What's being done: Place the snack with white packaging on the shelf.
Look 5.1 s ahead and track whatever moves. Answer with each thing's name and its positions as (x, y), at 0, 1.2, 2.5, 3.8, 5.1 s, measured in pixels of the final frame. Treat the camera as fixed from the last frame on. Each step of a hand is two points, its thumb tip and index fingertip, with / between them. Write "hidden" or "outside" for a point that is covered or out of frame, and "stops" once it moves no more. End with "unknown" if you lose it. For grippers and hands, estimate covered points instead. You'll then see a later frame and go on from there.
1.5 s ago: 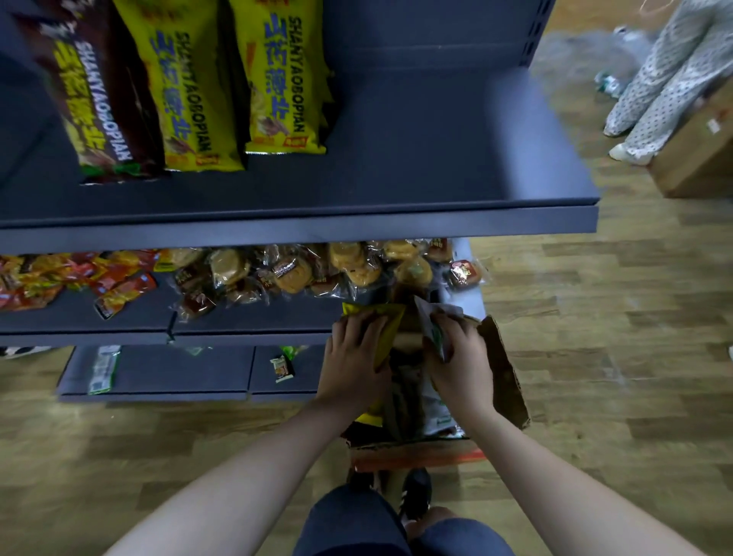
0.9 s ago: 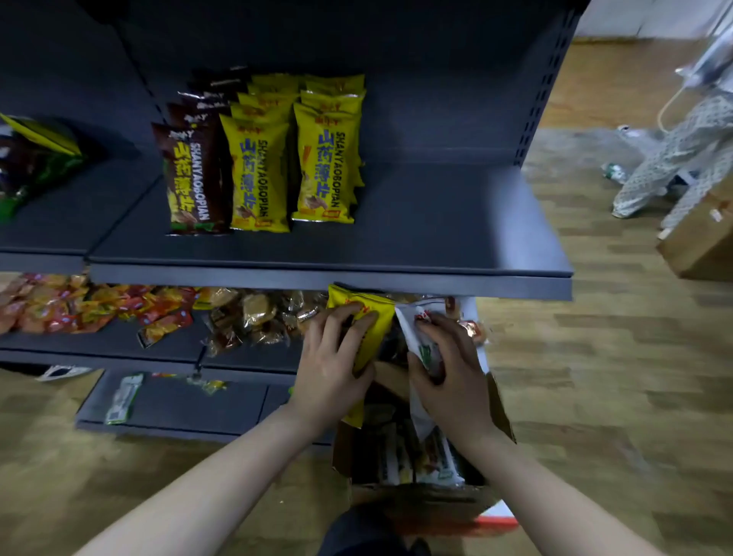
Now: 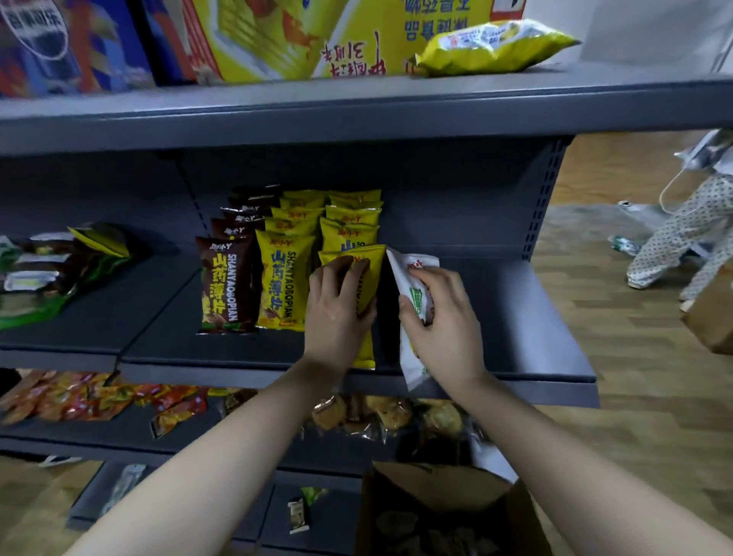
yellow snack bag: (353, 305) (344, 284) (342, 284) (342, 284) (345, 276)
white snack bag: (417, 312) (387, 280) (417, 265) (407, 222) (408, 229)
left hand: (371, 295)/(358, 263) (362, 271)/(352, 247) (414, 256)/(412, 248) (406, 242)/(391, 241) (342, 327)/(320, 271)
right hand: (405, 298)/(410, 270) (380, 270)/(392, 247) (419, 294)/(423, 284) (406, 247)/(405, 241) (331, 316)/(358, 266)

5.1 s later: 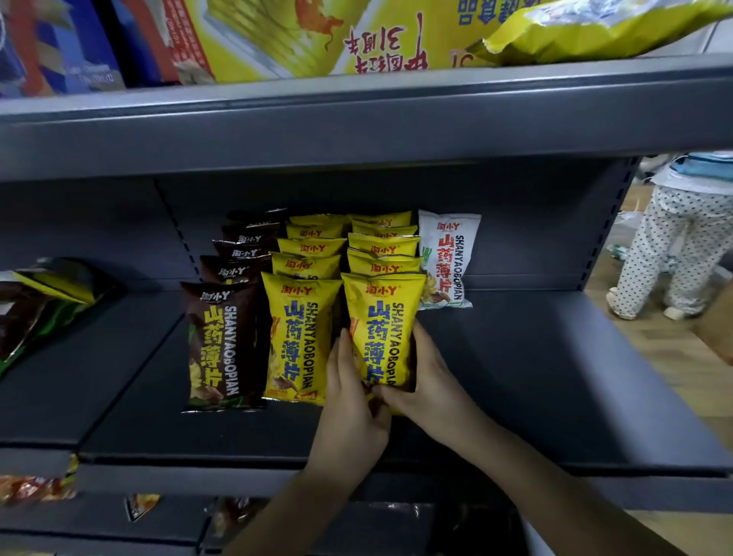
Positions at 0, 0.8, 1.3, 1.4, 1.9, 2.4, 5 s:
left hand: (379, 397)/(350, 326) (388, 387)/(355, 311) (310, 374)/(299, 320) (315, 372)/(298, 317) (318, 371)/(298, 316) (329, 400)/(310, 366) outside
right hand: (368, 388)/(395, 313) (367, 376)/(395, 305) (356, 380)/(387, 314) (355, 379)/(387, 311) (355, 377)/(391, 319) (442, 379)/(444, 349) outside

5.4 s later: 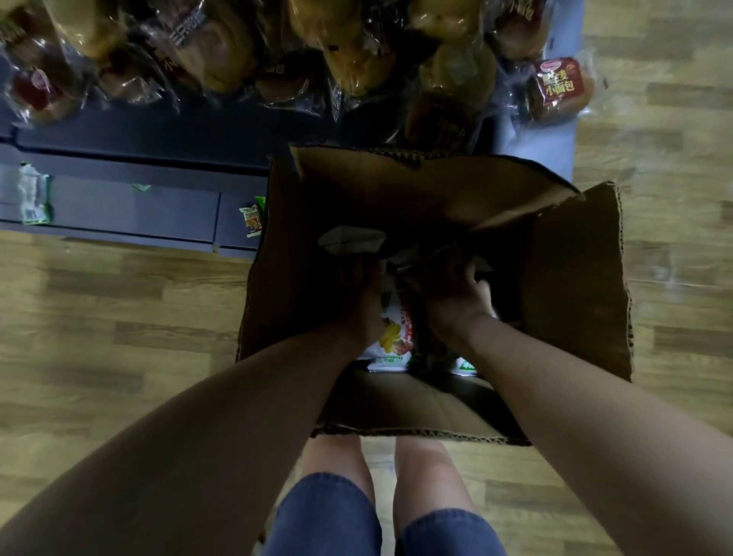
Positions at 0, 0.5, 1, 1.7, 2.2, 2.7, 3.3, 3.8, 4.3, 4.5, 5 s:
white snack bag: (388, 323) (391, 318) (385, 277) (260, 212) hidden hidden hidden hidden hidden hidden hidden
white snack bag: (460, 324) (465, 311) (500, 282) hidden hidden hidden hidden hidden hidden hidden hidden
left hand: (382, 311)/(376, 251) (379, 296)/(387, 256) (395, 273)/(414, 212) (272, 243)/(325, 35) unknown
right hand: (427, 290)/(418, 255) (437, 276)/(445, 242) (463, 253)/(473, 205) (517, 192)/outside unknown

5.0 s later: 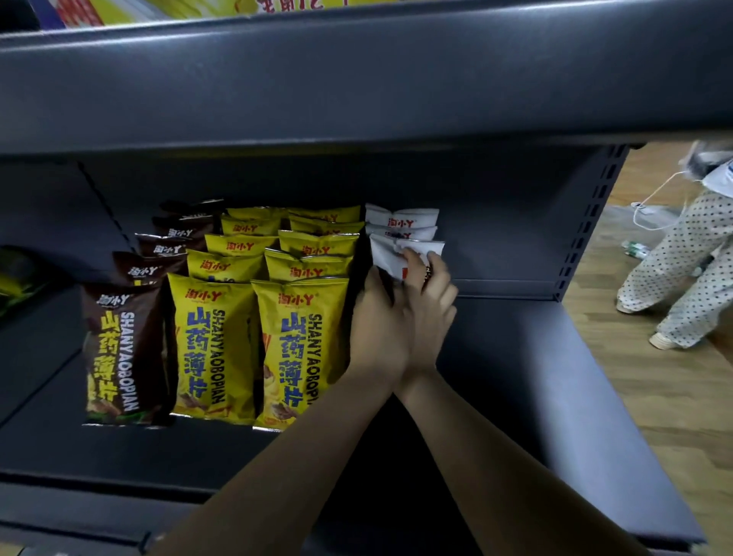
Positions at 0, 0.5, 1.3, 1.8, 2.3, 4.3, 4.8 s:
left hand: (402, 281)/(405, 265) (402, 264)/(385, 265) (427, 261)/(386, 262) (415, 327)/(384, 306) (420, 485)/(432, 458) unknown
right hand: (382, 276)/(404, 245) (367, 326)/(422, 271) (377, 326)/(419, 261) (411, 338)/(417, 328) (472, 470)/(462, 440) outside unknown

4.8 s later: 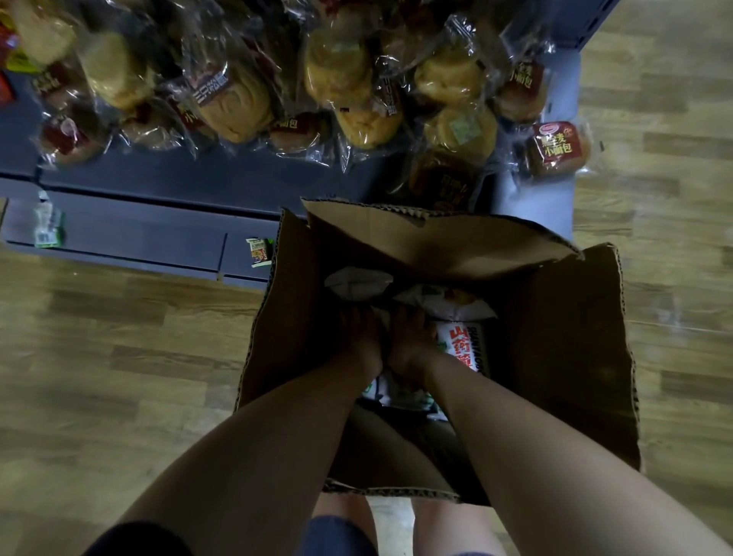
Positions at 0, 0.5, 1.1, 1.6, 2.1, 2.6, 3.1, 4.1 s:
white snack bag: hidden (372, 353) (371, 344) (354, 354) hidden hidden hidden hidden
white snack bag: (408, 364) (416, 358) (437, 349) (496, 406) hidden hidden hidden hidden

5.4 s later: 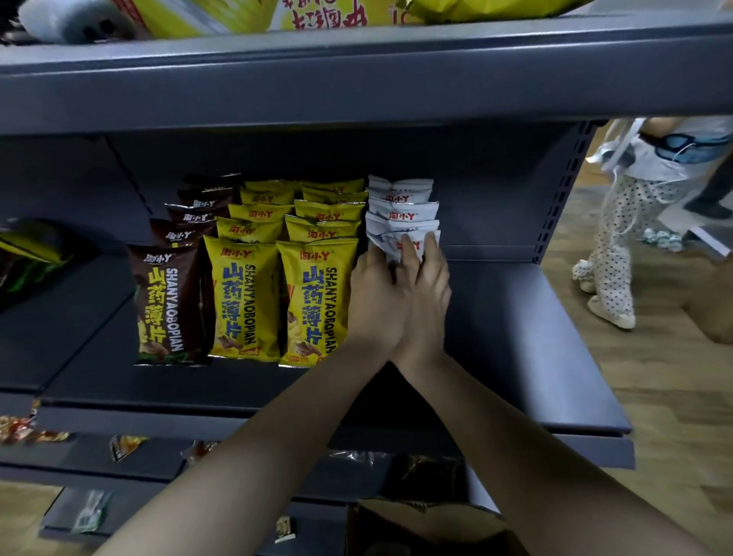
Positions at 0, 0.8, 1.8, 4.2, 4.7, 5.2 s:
left hand: (406, 258)/(396, 242) (425, 279)/(366, 260) (407, 311)/(366, 280) outside outside outside
right hand: (378, 272)/(405, 237) (362, 320)/(415, 269) (411, 338)/(413, 332) outside outside outside

